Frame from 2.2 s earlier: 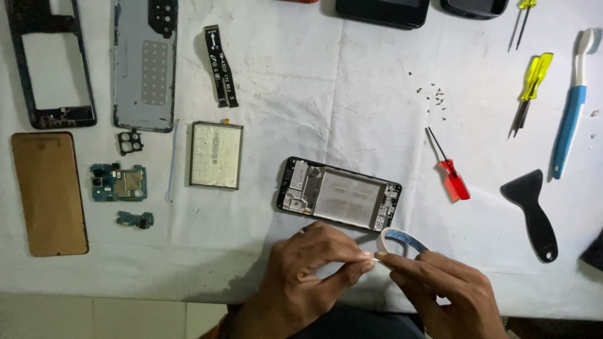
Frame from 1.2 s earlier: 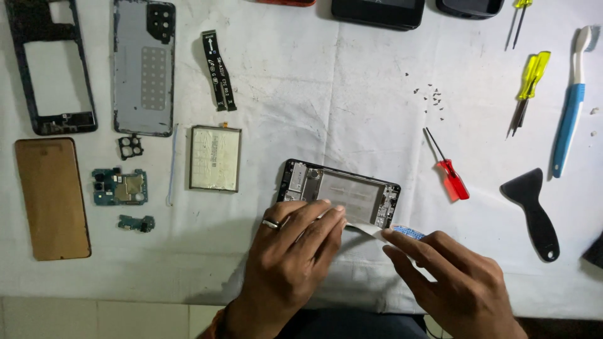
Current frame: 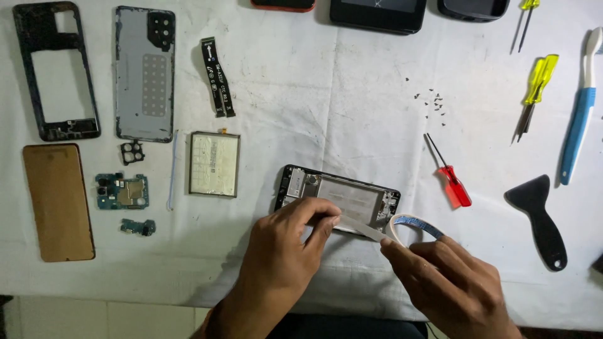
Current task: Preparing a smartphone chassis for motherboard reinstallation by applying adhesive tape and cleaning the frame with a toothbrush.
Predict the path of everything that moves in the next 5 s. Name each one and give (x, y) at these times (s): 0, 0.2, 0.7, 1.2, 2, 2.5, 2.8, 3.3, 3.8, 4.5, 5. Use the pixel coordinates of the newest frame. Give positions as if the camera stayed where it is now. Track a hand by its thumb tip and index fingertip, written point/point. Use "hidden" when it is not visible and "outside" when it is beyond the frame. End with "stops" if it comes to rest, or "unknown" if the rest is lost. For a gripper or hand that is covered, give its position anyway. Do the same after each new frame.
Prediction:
roll of white adhesive tape: (417, 235) (419, 235) (433, 242) (426, 241) (408, 206) (401, 203) (404, 204) (402, 202) (402, 204) hidden hidden
left hand: (336, 220)/(335, 211) (333, 218)/(331, 206) (344, 227)/(347, 186) (341, 224)/(336, 225) (326, 181)/(319, 189) (327, 180)/(320, 188) (330, 180)/(321, 187) (331, 181)/(324, 187) (323, 181)/(312, 161) (332, 223)/(364, 189) (339, 219)/(365, 195)
right hand: (394, 256)/(388, 240) (393, 255)/(389, 240) (402, 265)/(397, 259) (401, 264)/(398, 255) (394, 222)/(379, 200) (388, 216)/(378, 201) (391, 220)/(377, 198) (391, 217)/(380, 200) (391, 215)/(376, 201) (376, 209)/(391, 203) (379, 208)/(398, 221)

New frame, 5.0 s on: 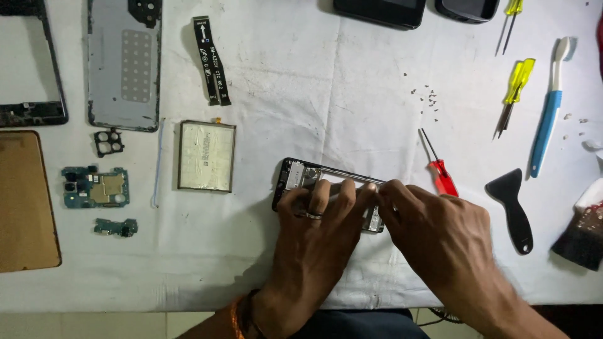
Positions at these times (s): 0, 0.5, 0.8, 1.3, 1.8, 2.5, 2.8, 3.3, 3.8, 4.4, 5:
roll of white adhesive tape: hidden (427, 193) (432, 252) (407, 254) (401, 248) (418, 266) (405, 239) (434, 234) (435, 231) (432, 230) (427, 230)
left hand: (338, 211)/(368, 186) (331, 237)/(365, 184) (333, 233)/(367, 183) (369, 262)/(366, 251) (361, 253)/(355, 257) (328, 223)/(318, 229) (324, 215)/(313, 223) (320, 211)/(310, 222) (317, 210)/(309, 222) (317, 208)/(310, 221) (314, 207)/(303, 192)
right hand: (379, 199)/(397, 212) (390, 203)/(380, 198) (388, 289)/(376, 264) (380, 273)/(382, 264) (402, 265)/(368, 243) (387, 263)/(385, 251) (400, 249)/(375, 236) (392, 248)/(366, 220) (394, 245)/(366, 223) (399, 243)/(364, 222) (394, 242)/(359, 218)

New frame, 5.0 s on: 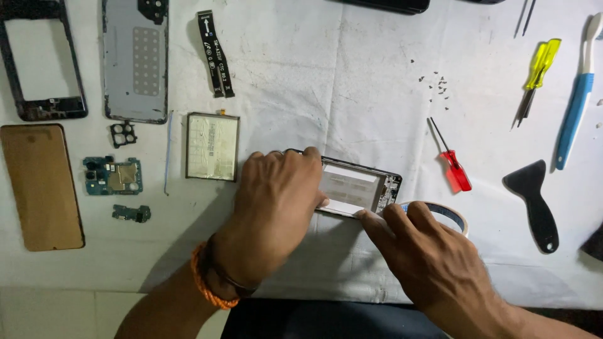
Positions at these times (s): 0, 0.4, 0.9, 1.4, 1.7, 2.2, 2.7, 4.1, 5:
roll of white adhesive tape: (435, 222) (435, 222) (433, 222) (423, 216) (422, 216) (454, 248) (418, 240) (418, 214) (408, 211)
left hand: (319, 199)/(308, 183) (324, 198)/(337, 174) (338, 199)/(354, 169) (349, 198)/(362, 185) (348, 201)/(365, 176) (344, 204)/(359, 196) (378, 248)/(373, 242) (336, 193)/(324, 202) (320, 182)/(317, 198)
right hand: (401, 234)/(364, 209) (397, 233)/(363, 210) (383, 223)/(391, 217) (388, 222)/(380, 229) (388, 236)/(375, 221) (413, 261)/(418, 257) (398, 263)/(390, 236) (403, 231)/(381, 207) (394, 224)/(381, 200)

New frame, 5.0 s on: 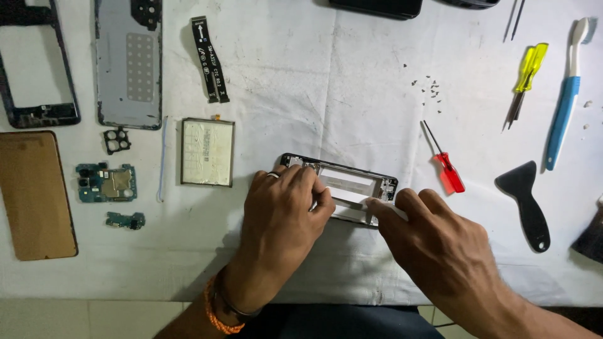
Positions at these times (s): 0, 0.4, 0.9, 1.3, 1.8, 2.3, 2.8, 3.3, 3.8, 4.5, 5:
roll of white adhesive tape: (399, 213) (398, 213) hidden hidden hidden hidden hidden hidden hidden (408, 243) (390, 291)
left hand: (313, 186)/(310, 201) (315, 185)/(310, 201) (316, 185)/(311, 201) (310, 183)/(307, 178) (302, 181)/(306, 164) (296, 180)/(325, 152) (316, 186)/(349, 162) (335, 188)/(348, 162) (365, 194)/(351, 163) (383, 253)/(366, 190) (403, 336)/(403, 251)
right hand: (386, 226)/(373, 202) (385, 225)/(372, 202) (392, 225)/(368, 199) (390, 223)/(367, 200) (384, 224)/(367, 200) (384, 222)/(364, 200) (382, 220)/(363, 200) (371, 217)/(373, 199) (378, 203)/(394, 222) (443, 271)/(436, 256) (409, 318)/(408, 289)

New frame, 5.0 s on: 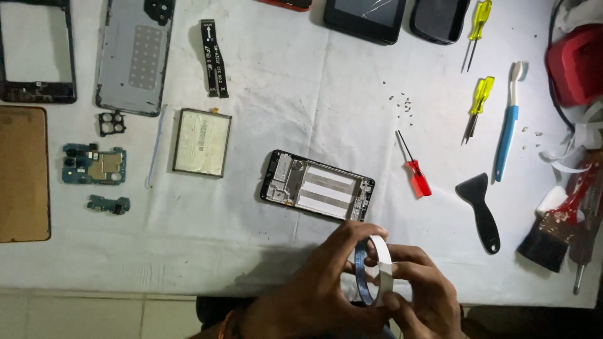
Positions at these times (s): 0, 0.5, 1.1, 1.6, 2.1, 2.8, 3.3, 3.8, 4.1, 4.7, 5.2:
roll of white adhesive tape: (373, 270) (385, 261) (388, 248) (391, 243) (418, 247) (514, 204) stops
black phone chassis with silver interior: (318, 187) (318, 187) (318, 187) (318, 187) (318, 187) (333, 192) (333, 160) (352, 152) stops
red-handled screwdriver: (415, 169) (415, 169) (415, 169) (415, 169) (415, 169) (415, 169) (416, 166) (384, 166) (379, 159) (369, 146) (360, 135)
left hand: (385, 306)/(385, 233) (403, 297)/(406, 213) (374, 279)/(386, 280) (379, 268)/(406, 262) (407, 286)/(432, 273) (300, 202)/(337, 154) (292, 134)/(331, 115) (348, 212)/(350, 123) (345, 203)/(345, 120) (351, 200)/(339, 113) (345, 206)/(337, 113)
right hand: (389, 294)/(388, 269) (402, 288)/(391, 285) (406, 275)/(407, 284) (414, 268)/(394, 270) (481, 261)/(438, 283) (505, 208)/(513, 195) (419, 176)/(420, 159) (372, 172)/(383, 162) (369, 196)/(360, 198) (361, 177)/(351, 179) (356, 125)/(355, 130)

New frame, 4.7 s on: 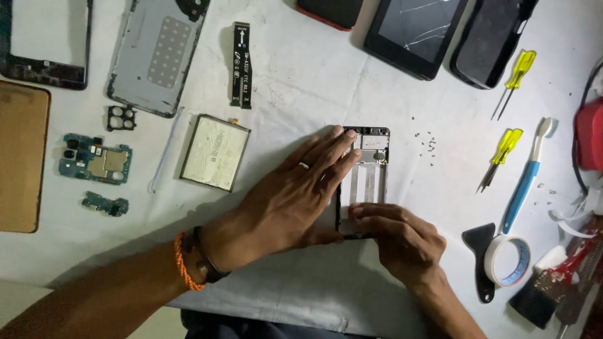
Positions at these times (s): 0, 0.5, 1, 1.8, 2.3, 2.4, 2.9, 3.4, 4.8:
red-handled screwdriver: (380, 186) (372, 170) (354, 177) (355, 176) (360, 176) (355, 183) (376, 174) (386, 186) (369, 176)
left hand: (353, 238)/(358, 149) (345, 241)/(356, 149) (342, 239)/(353, 146) (344, 242)/(358, 146) (345, 246)/(357, 151) (341, 246)/(356, 150) (343, 241)/(354, 146) stops
right hand: (371, 226)/(359, 223) (374, 166)/(372, 172) (364, 174)/(356, 184) (366, 170)/(356, 184) (382, 175)/(362, 182) (372, 178)/(355, 190) (385, 173)/(381, 180) (383, 184)/(390, 190) (370, 175)/(371, 182)

